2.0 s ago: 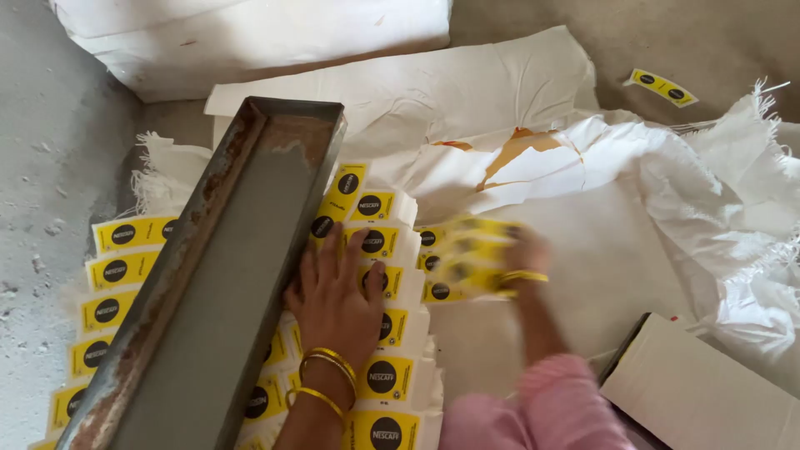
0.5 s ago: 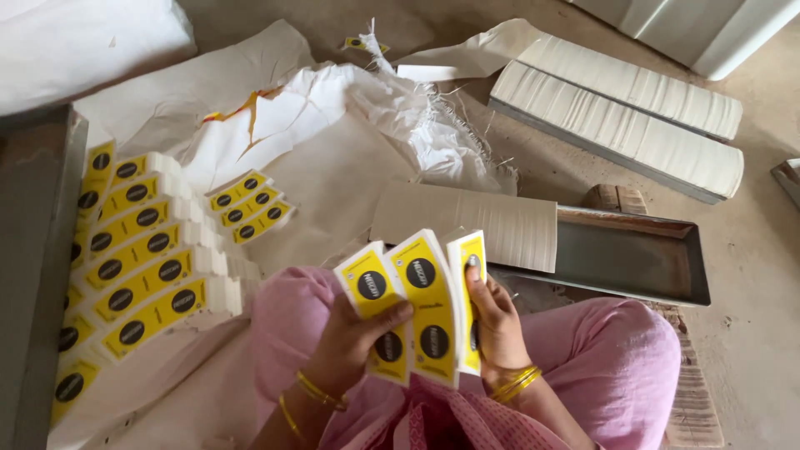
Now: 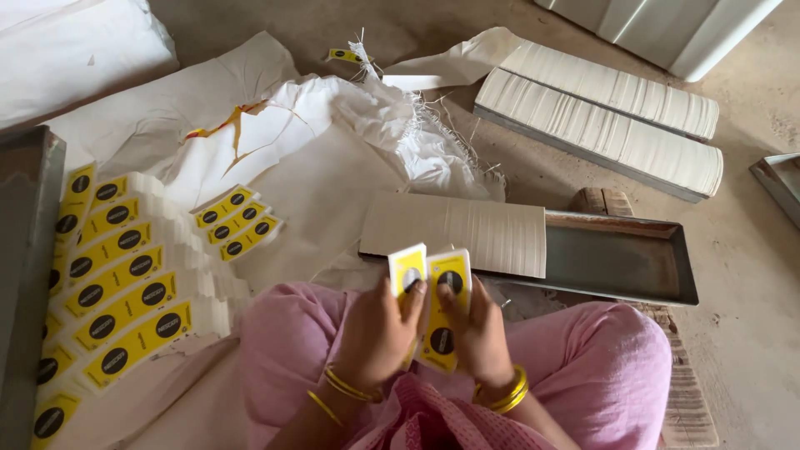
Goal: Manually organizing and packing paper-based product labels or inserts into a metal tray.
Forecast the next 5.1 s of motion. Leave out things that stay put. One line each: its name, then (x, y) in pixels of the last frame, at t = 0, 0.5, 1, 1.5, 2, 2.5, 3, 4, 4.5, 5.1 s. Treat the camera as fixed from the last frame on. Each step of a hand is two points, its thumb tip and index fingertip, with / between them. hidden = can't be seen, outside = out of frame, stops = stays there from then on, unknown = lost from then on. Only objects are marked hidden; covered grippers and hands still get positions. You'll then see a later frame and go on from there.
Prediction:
bundle of yellow Nescafe labels: (431, 304) (417, 327) (360, 301) (332, 307) (292, 342) (301, 350) (303, 360) (272, 365) (407, 266) (560, 246)
left hand: (423, 286)/(409, 285) (394, 295)/(388, 296) (323, 280)/(342, 284) (336, 335)/(324, 275) (217, 386)/(214, 353) (246, 386)/(231, 351) (265, 330)/(265, 319) (249, 382)/(246, 352) (371, 282)/(376, 244) (510, 264)/(515, 243)
right hand: (444, 289)/(443, 289) (440, 299)/(418, 300) (468, 278)/(448, 282) (337, 345)/(334, 314) (310, 354)/(306, 320) (320, 356)/(305, 329) (362, 306)/(327, 309) (283, 382)/(278, 342) (408, 275)/(425, 260) (560, 231)/(575, 243)

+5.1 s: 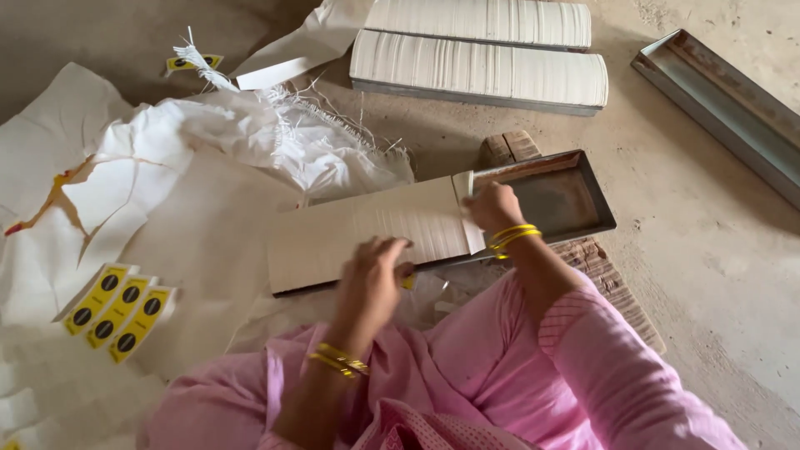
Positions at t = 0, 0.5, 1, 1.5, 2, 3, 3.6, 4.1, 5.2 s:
bundle of yellow Nescafe labels: (119, 311) (119, 311) (119, 311) (119, 311) (119, 311) (92, 319) (127, 308) (118, 305) (70, 130)
left hand: (410, 265)/(408, 241) (472, 264)/(460, 218) (413, 252)/(399, 209) (145, 295)/(84, 307) (110, 311)/(100, 311) outside outside outside outside
right hand: (464, 199)/(482, 204) (453, 195)/(453, 208) (462, 214)/(453, 206) (435, 191)/(442, 186) (159, 230)/(171, 244) (63, 307)/(69, 288) (105, 269)/(132, 267) (93, 266)/(122, 263) (81, 68)/(90, 80)

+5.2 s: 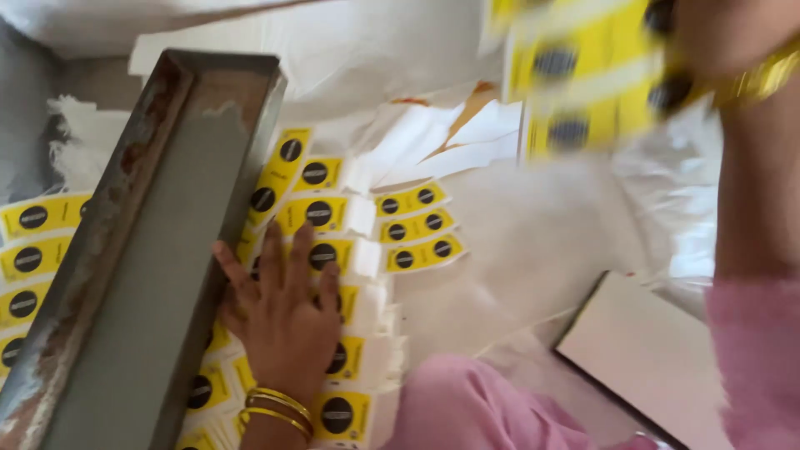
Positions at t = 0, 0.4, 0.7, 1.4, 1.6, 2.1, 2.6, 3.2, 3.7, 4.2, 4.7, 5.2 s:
bundle of yellow Nescafe labels: (600, 56) outside outside hidden hidden hidden hidden outside outside outside outside outside
left hand: (330, 271)/(303, 229) outside/(542, 423) outside outside outside outside outside outside outside outside outside outside
right hand: (710, 5)/(698, 23) (615, 415)/(604, 364) outside outside outside outside outside outside outside outside outside outside

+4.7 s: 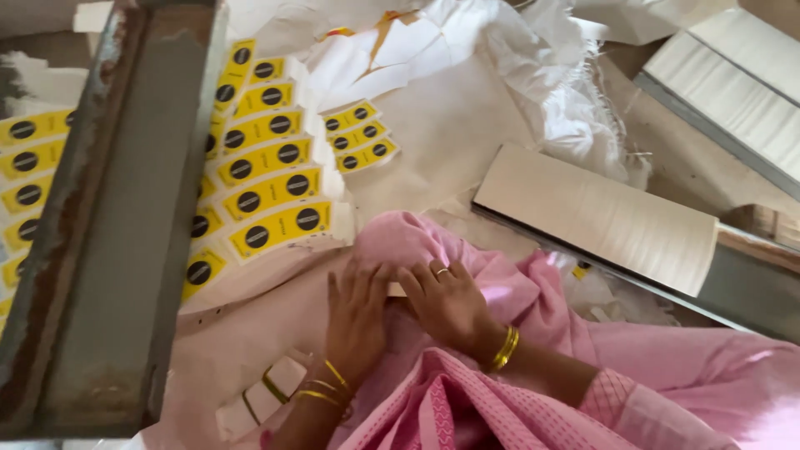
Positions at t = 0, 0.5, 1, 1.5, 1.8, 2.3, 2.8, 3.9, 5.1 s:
bundle of yellow Nescafe labels: (398, 289) (406, 287) (751, 244) (708, 271) (712, 274) (709, 260) hidden hidden hidden
bundle of yellow Nescafe labels: (358, 138) (358, 138) (358, 138) (358, 138) (358, 138) (358, 138) (358, 138) (357, 128) (457, 131)
left hand: (380, 302)/(377, 264) (374, 289)/(387, 274) (566, 241)/(603, 202) (654, 293)/(666, 272) (707, 315)/(729, 270) (715, 314)/(748, 260) (393, 141)/(363, 119) (404, 74)/(379, 43) (367, 116)/(351, 78)
right hand: (409, 293)/(408, 270) (426, 302)/(426, 288) (747, 251)/(759, 260) (712, 254)/(718, 284) (715, 256)/(718, 265) (710, 240)/(695, 243) (751, 232)/(737, 234) (349, 88)/(365, 114) (469, 101)/(481, 96)

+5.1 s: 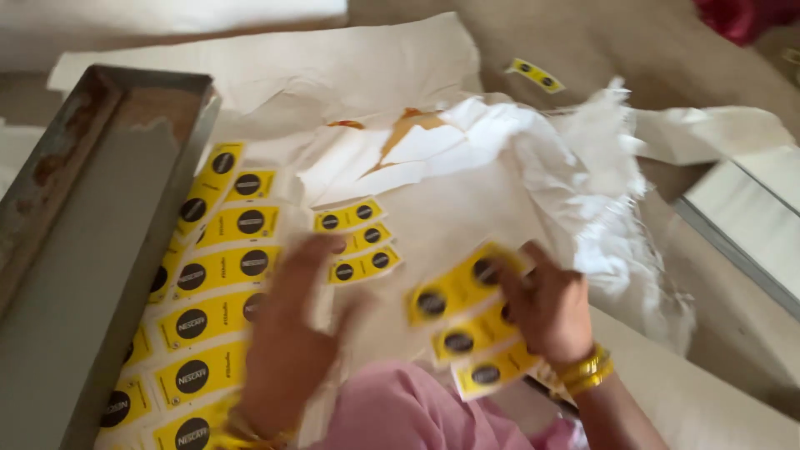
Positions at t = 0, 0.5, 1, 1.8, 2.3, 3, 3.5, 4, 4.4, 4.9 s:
bundle of yellow Nescafe labels: (481, 325) outside outside outside outside outside outside outside outside outside
left hand: (362, 305)/(345, 253) outside outside outside outside outside outside outside outside outside
right hand: (496, 269)/(511, 259) outside outside outside outside outside outside outside outside outside

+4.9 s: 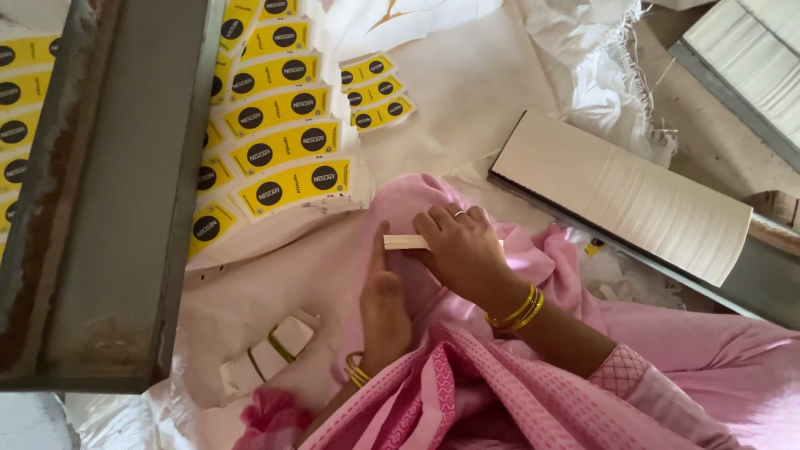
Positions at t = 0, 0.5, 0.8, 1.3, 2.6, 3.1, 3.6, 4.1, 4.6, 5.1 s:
bundle of yellow Nescafe labels: (419, 243) (443, 244) (464, 240) (436, 239) (734, 270) (744, 270) hidden hidden hidden hidden
left hand: (350, 265)/(365, 230) (417, 224)/(403, 181) (443, 203)/(440, 196) (425, 211)/(424, 201) (741, 277)/(738, 257) (749, 311)/(786, 260) (417, 84)/(397, 66) (400, 95)/(359, 66) (376, 89)/(361, 76) (407, 60)/(405, 30)
right hand: (408, 253)/(420, 226) (407, 250)/(423, 221) (531, 245)/(513, 198) (457, 260)/(450, 220) (746, 259)/(742, 271) (734, 240)/(723, 244) (781, 237)/(760, 240) (622, 179)/(625, 177) (408, 26)/(411, 53) (373, 38)/(389, 71)

